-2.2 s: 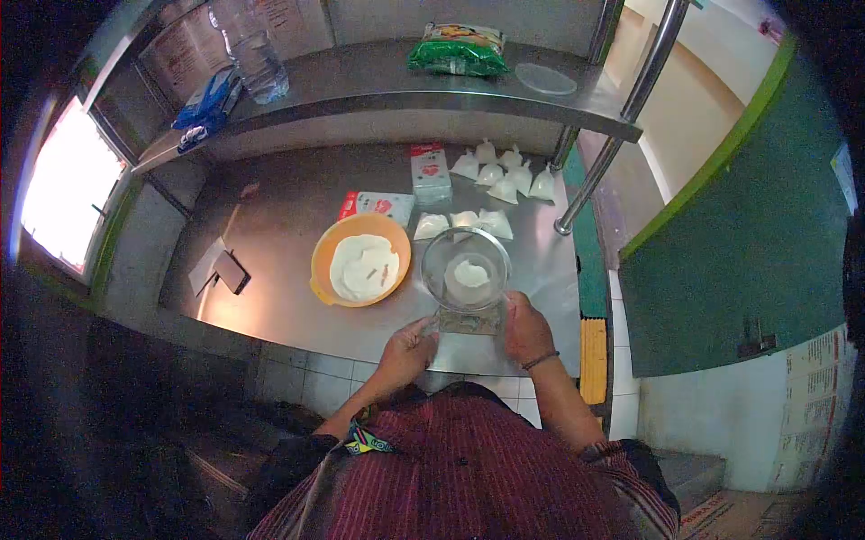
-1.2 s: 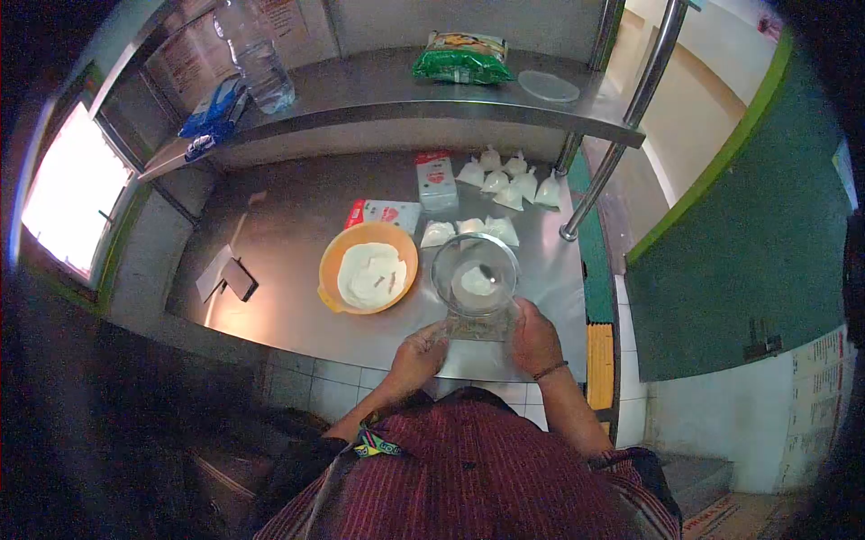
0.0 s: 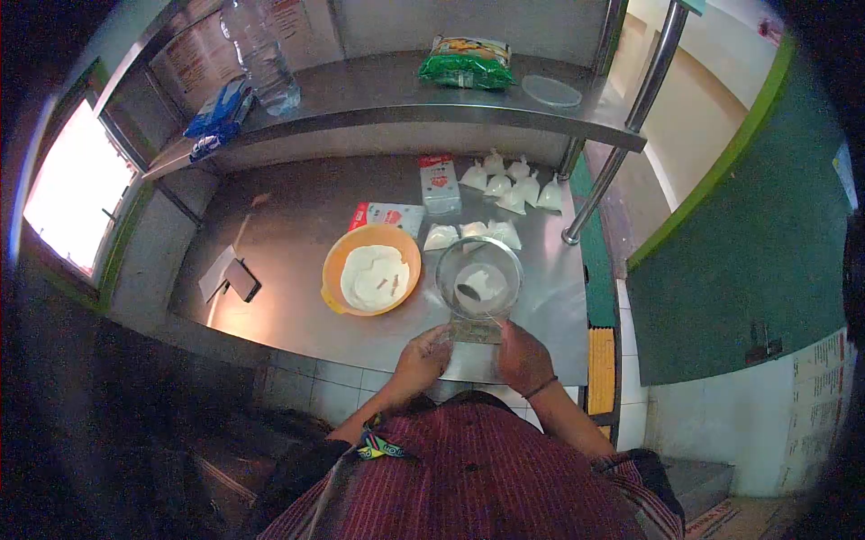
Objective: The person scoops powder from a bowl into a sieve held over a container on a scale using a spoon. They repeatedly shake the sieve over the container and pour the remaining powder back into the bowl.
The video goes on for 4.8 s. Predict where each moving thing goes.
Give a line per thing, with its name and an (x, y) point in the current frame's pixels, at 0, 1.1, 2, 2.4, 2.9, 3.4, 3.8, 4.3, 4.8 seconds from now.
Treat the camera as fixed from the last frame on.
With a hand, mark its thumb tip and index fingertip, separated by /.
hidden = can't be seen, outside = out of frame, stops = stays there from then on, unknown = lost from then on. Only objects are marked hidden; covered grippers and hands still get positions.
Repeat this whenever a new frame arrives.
metal spoon: (485, 308) (498, 292) (497, 302) (496, 305) (507, 293) (502, 299) (497, 295) (492, 302) (503, 289)
right hand: (505, 332)/(499, 316) (513, 317)/(510, 305) (515, 325)/(512, 308) (512, 325)/(508, 311) (523, 316)/(518, 299) (520, 316)/(516, 302) (519, 325)/(513, 304) (512, 327)/(506, 309) (519, 311)/(515, 299)

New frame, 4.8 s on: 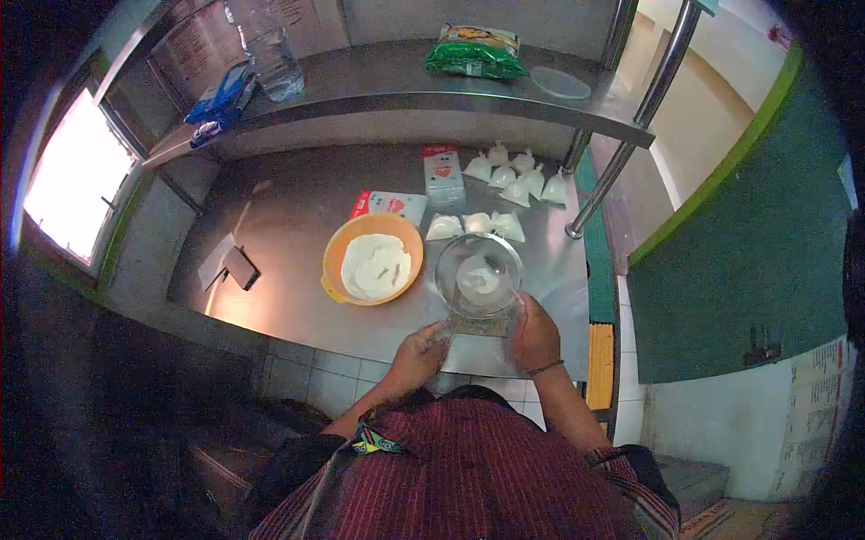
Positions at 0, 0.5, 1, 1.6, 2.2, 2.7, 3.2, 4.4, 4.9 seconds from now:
left hand: (448, 339)/(452, 323) (453, 333)/(457, 318) (456, 331)/(461, 315) (451, 330)/(456, 314) (450, 330)/(454, 317) (451, 332)/(456, 317) (450, 332)/(454, 315) (436, 323)/(441, 303) (432, 315)/(439, 298)

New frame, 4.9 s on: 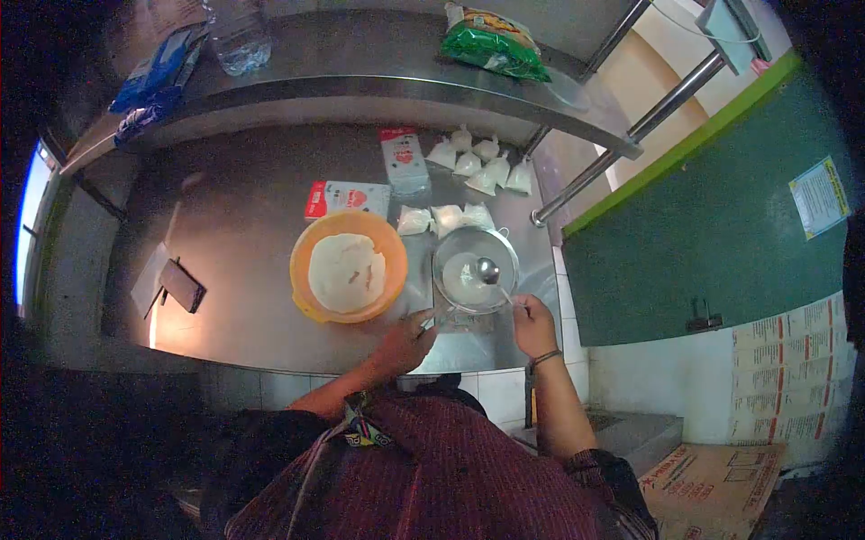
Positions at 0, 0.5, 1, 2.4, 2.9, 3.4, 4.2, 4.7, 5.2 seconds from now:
metal spoon: (503, 289) (491, 284) (484, 291) (486, 294) (496, 285) (485, 289) (494, 276) (484, 280) (487, 287)
right hand: (515, 306)/(514, 296) (499, 299)/(494, 290) (495, 305)/(491, 297) (495, 306)/(492, 294) (503, 302)/(500, 291) (497, 302)/(493, 290) (504, 300)/(504, 285) (500, 307)/(499, 294) (503, 310)/(501, 301)

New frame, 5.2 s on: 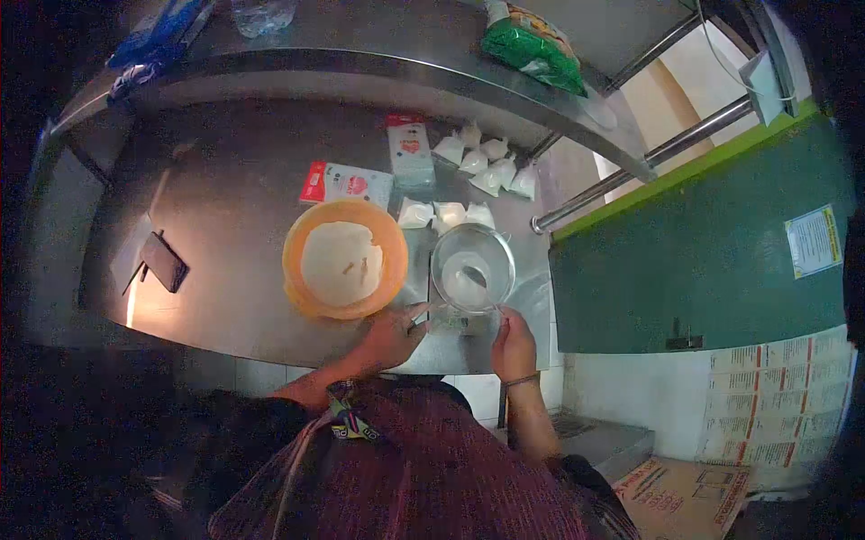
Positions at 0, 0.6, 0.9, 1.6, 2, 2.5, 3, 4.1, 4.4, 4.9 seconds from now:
metal mesh sieve: (473, 269) (474, 271) (472, 272) (486, 272) (457, 264) (327, 244) (288, 225) (270, 221) (302, 218) (319, 216)
metal spoon: (489, 293) (499, 294) (489, 299) (534, 288) (532, 275) (435, 273) (382, 259) (356, 257) (368, 272) (363, 260)
left hand: (429, 324)/(430, 301) (428, 327)/(428, 304) (426, 329)/(425, 309) (450, 339)/(441, 316) (434, 350)/(428, 325) (290, 325)/(295, 302) (258, 305)/(270, 301) (255, 291)/(279, 278) (267, 300)/(283, 278) (283, 292)/(298, 276)
right hand: (503, 318)/(501, 308) (510, 320)/(510, 309) (505, 323)/(505, 314) (554, 314)/(548, 303) (550, 310)/(542, 299) (460, 304)/(450, 297) (399, 290)/(395, 279) (364, 289)/(364, 267) (381, 298)/(382, 276) (378, 278)/(379, 265)

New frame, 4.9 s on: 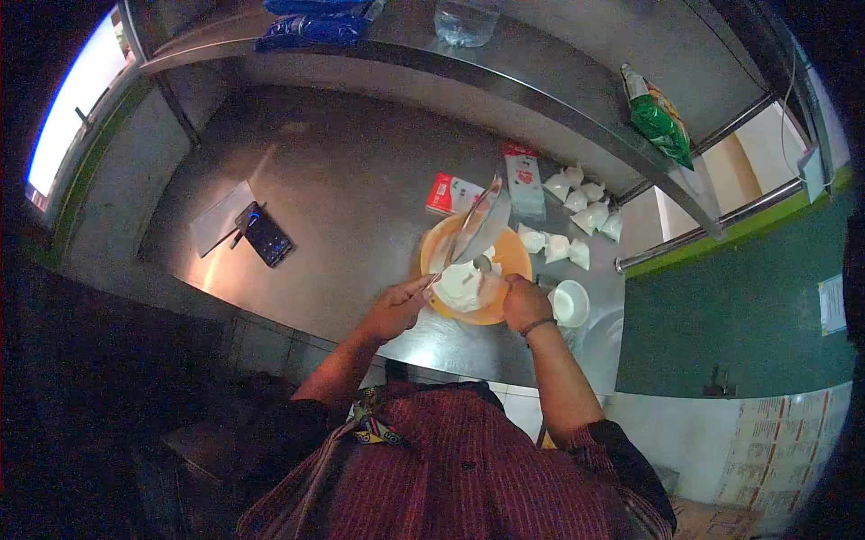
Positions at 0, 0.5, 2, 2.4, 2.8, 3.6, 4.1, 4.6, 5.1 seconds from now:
metal mesh sieve: (477, 225) (477, 226) (460, 244) (505, 266) (567, 290) (590, 300) stops
metal spoon: (495, 273) (471, 290) (505, 283) (519, 283) (584, 308) (597, 315) (609, 308) (603, 309) (602, 306)
left hand: (431, 288)/(441, 275) (429, 291)/(435, 276) (419, 315)/(404, 287) (455, 336)/(445, 303) (518, 346)/(514, 317) (560, 356)/(551, 329) stops
right hand: (508, 290)/(507, 279) (489, 303)/(488, 290) (532, 297)/(527, 292) (547, 297)/(540, 293) (604, 325)/(596, 316) (608, 336)/(605, 321) (621, 333)/(621, 317) (615, 334)/(612, 319) (612, 333)/(612, 315)

